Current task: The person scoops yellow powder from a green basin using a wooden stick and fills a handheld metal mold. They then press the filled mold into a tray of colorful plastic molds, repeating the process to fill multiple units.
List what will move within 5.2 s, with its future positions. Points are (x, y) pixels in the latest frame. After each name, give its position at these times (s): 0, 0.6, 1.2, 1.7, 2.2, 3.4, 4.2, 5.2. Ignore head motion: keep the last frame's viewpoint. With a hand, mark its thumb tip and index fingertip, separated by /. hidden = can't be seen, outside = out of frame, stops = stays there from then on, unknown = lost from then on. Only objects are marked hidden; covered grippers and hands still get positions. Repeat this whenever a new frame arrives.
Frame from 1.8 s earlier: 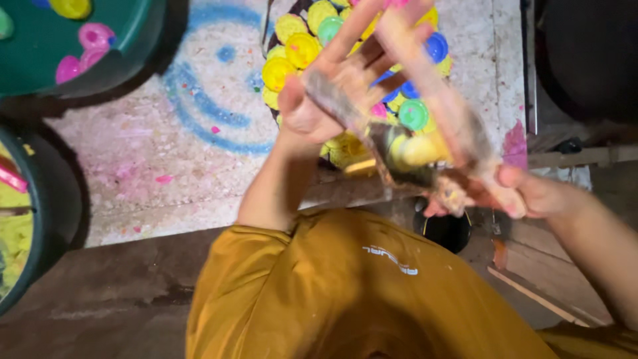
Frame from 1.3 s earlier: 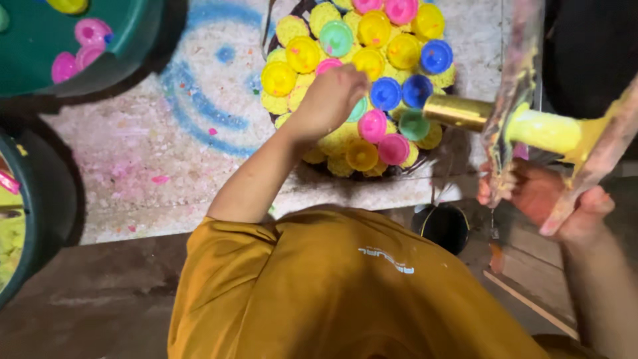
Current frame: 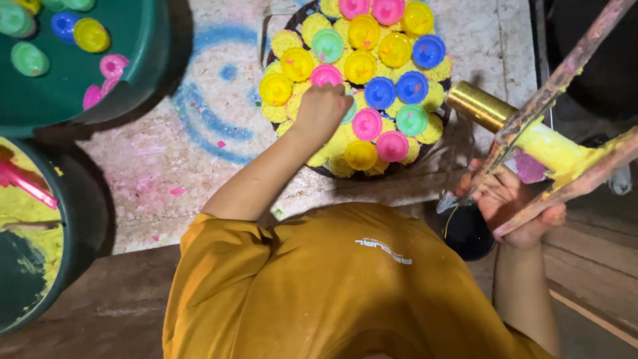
metal hand press with brass tube and plunger: (546, 150) (438, 143) (414, 126) (399, 115) (396, 110) (422, 87) (447, 81) (364, 130)
left hand: (339, 107)/(339, 107) (354, 58)/(399, 42) (339, 49)/(366, 30) (331, 33)/(352, 30) (326, 24)/(349, 21) (342, 128)/(346, 87) (349, 150)/(350, 147) (266, 72)/(291, 83)
right hand: (569, 216)/(481, 159) (506, 188)/(436, 193) (470, 139)/(436, 161) (436, 133)/(413, 156) (431, 124)/(408, 142) (459, 113)/(424, 126) (500, 98)/(434, 122) (399, 136)/(415, 169)

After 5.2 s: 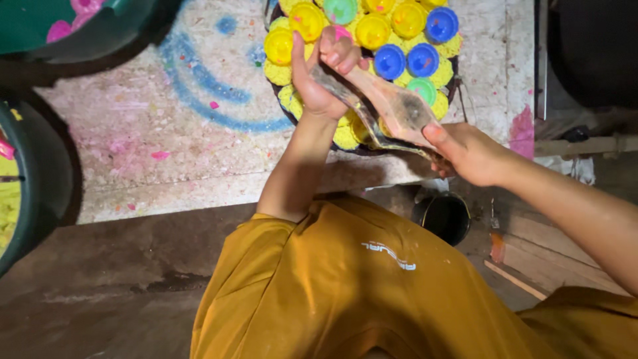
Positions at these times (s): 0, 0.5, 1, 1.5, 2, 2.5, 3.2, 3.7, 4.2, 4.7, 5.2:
metal hand press with brass tube and plunger: (397, 115) (387, 113) (395, 102) (406, 86) (431, 71) (308, 201) outside outside outside outside outside
wooden stick spatula: (10, 178) (10, 178) (10, 178) (10, 178) (10, 178) (10, 178) (10, 178) (10, 178) outside outside outside
left hand: (295, 34)/(323, 52) (292, 29)/(316, 45) (302, 22)/(321, 39) (313, 4)/(334, 22) (357, 126)/(363, 80) (320, 218)/(339, 189) (111, 327)/(107, 297) outside outside outside outside
right hand: (433, 126)/(438, 161) (419, 124)/(424, 147) (420, 116)/(429, 140) (435, 108)/(442, 124) (468, 109)/(452, 116) (361, 235)/(384, 169) outside/(191, 316) outside outside (67, 216)/(49, 216) outside

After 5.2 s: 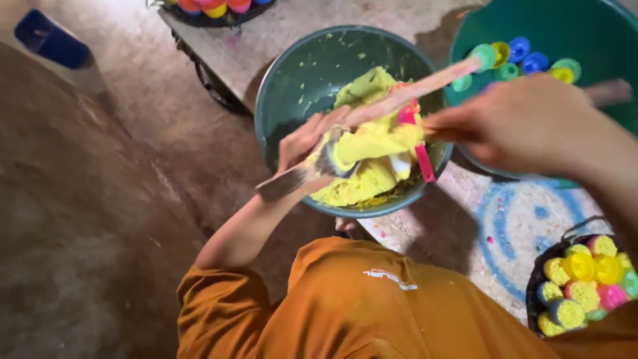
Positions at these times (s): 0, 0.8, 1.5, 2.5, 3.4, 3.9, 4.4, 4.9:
metal hand press with brass tube and plunger: (337, 145) (351, 155) (350, 139) (328, 91) (312, 69) (583, 281) outside outside
wooden stick spatula: (469, 125) (484, 181) (471, 172) (371, 97) (372, 159) (395, 158) stops
left hand: (352, 151)/(345, 112) (363, 159)/(365, 131) (352, 146)/(353, 111) (323, 96)/(315, 64) (322, 109)/(321, 105) (511, 278)/(523, 256) outside (601, 319)/(612, 313)
right hand: (451, 153)/(413, 134) (430, 187)/(413, 164) (401, 167)/(388, 144) (409, 146)/(396, 103) (406, 169)/(396, 135) outside outside outside

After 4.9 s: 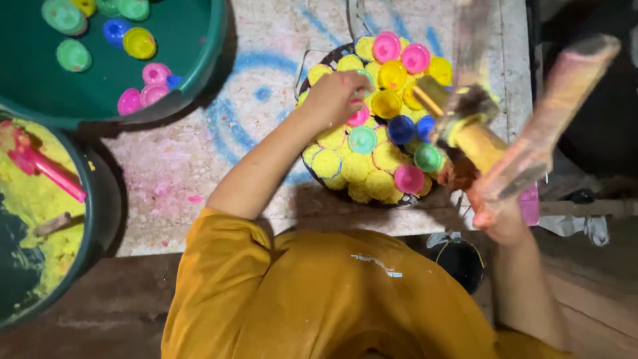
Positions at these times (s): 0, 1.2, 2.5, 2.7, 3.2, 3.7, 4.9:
metal hand press with brass tube and plunger: (483, 140) (404, 170) (331, 112) (324, 106) (327, 103) (348, 96) (359, 90)
left hand: (362, 111)/(364, 97) (331, 96)/(368, 72) (253, 66)/(266, 55) (249, 57)/(262, 51) (253, 48)/(267, 45) (283, 72)/(309, 84) (284, 27)/(302, 41)
right hand: (476, 225)/(453, 162) (468, 193)/(436, 214) (363, 118)/(366, 154) (354, 113)/(357, 148) (362, 108)/(360, 141) (377, 111)/(367, 135) (383, 104)/(391, 131)

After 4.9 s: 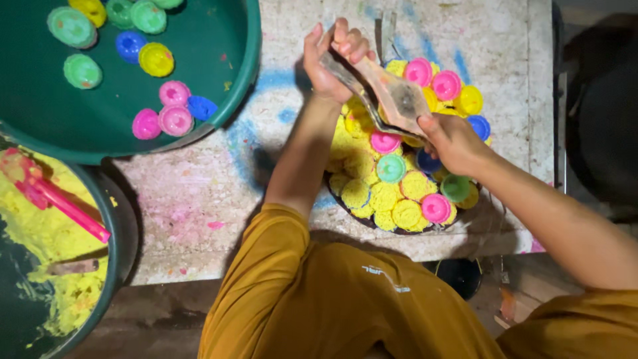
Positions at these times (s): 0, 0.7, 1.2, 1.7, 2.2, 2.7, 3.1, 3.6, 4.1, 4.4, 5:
metal hand press with brass tube and plunger: (394, 103) (390, 100) (406, 87) (419, 79) (389, 128) outside outside outside outside outside outside
wooden stick spatula: (68, 268) (68, 268) (68, 268) (68, 268) (68, 268) (68, 268) (68, 268) (51, 300) (95, 237) (119, 271) (27, 277)
left hand: (316, 27)/(336, 44) (320, 16)/(335, 34) (331, 5)/(345, 21) (354, 48)/(370, 71) (334, 170)/(345, 129) (236, 346)/(235, 327) outside (8, 351)/outside outside outside (23, 327)/outside
right hand: (420, 120)/(420, 145) (419, 113)/(420, 138) (428, 104)/(433, 123) (442, 111)/(438, 119) (418, 184)/(421, 163) outside outside (46, 306)/outside (102, 250)/(82, 245) (117, 285)/(99, 284) outside

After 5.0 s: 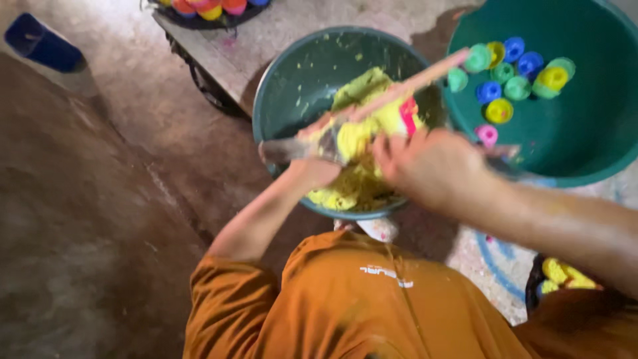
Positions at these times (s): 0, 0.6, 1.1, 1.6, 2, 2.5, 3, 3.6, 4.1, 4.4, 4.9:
metal hand press with brass tube and plunger: (341, 135) (368, 143) (341, 104) (337, 99) (351, 98) (333, 80) (333, 73) (328, 72) (357, 119) (335, 113) (323, 92)
wooden stick spatula: (483, 152) (497, 180) (355, 112) (369, 124) (385, 101) (390, 112) (406, 97) (389, 125) (477, 152) (434, 138) (428, 131)
left hand: (364, 152)/(363, 121) (364, 133)/(366, 105) (352, 128)/(336, 105) (346, 119)/(333, 96) (359, 126)/(345, 96) (340, 101)/(324, 72) (345, 97)/(326, 64) (345, 89)/(310, 45) (369, 128)/(368, 81) (350, 122)/(347, 87) (340, 111)/(334, 79)
right hand: (406, 159)/(382, 133) (438, 172)/(419, 150) (409, 174)/(386, 135) (400, 154)/(388, 164) (421, 134)/(406, 165) (415, 155)/(410, 127) (425, 128)/(415, 119) (421, 149)/(413, 129) (413, 149)/(402, 126) (459, 152)/(445, 129) (454, 143)/(432, 120)

